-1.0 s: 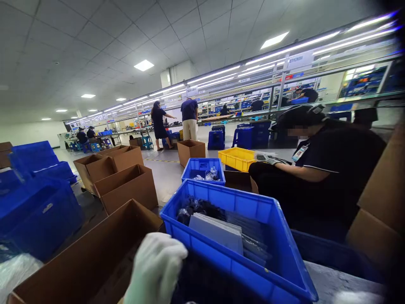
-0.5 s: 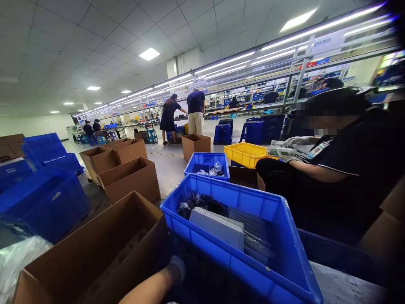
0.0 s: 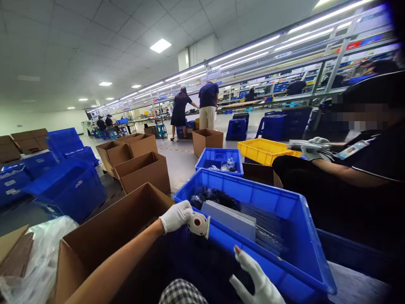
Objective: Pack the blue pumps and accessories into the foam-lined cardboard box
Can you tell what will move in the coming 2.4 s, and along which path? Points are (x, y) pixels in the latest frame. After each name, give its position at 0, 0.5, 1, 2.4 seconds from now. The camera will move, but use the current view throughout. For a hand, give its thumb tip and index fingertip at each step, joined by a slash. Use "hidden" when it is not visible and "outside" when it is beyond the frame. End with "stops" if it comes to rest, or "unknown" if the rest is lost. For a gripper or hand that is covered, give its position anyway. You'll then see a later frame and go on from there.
blue pump with white head: (199, 225) (145, 219) (128, 224) (123, 251)
left hand: (195, 212)/(191, 216) (113, 208)/(135, 211) (119, 239)/(113, 216) (111, 229)/(119, 225)
right hand: (229, 267)/(234, 240) (155, 211)/(143, 230) (128, 229)/(126, 247) unknown

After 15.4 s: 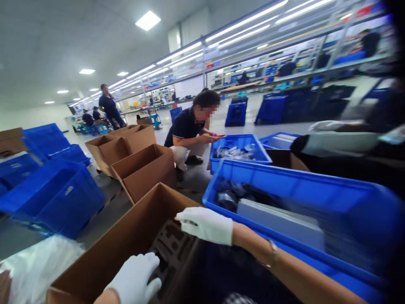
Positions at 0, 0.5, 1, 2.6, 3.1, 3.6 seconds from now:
blue pump with white head: hidden hidden hidden (233, 300) outside (220, 287)

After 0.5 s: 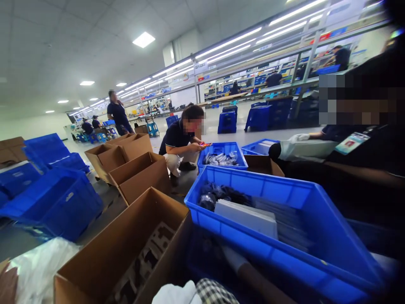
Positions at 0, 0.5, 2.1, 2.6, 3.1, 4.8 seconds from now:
blue pump with white head: hidden hidden (178, 248) (169, 251) (175, 245) (176, 240)

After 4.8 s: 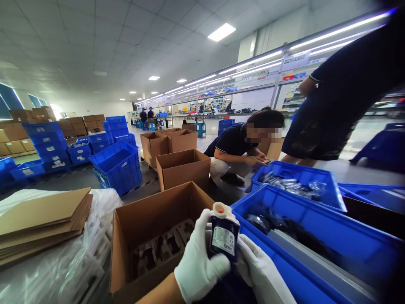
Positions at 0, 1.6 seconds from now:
blue pump with white head: (223, 233) (223, 200)
right hand: (232, 237)/(231, 250) (232, 199)/(222, 200)

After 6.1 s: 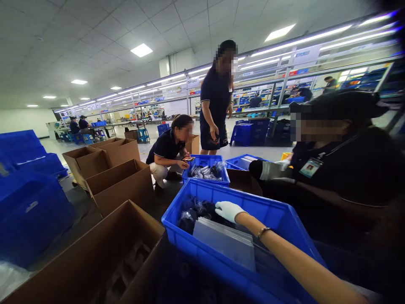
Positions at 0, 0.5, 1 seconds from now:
black accessory in clear plastic bag: (188, 220) (187, 223) (185, 199)
right hand: (216, 210)/(217, 209) (181, 221)/(182, 216) (191, 193)/(196, 198)

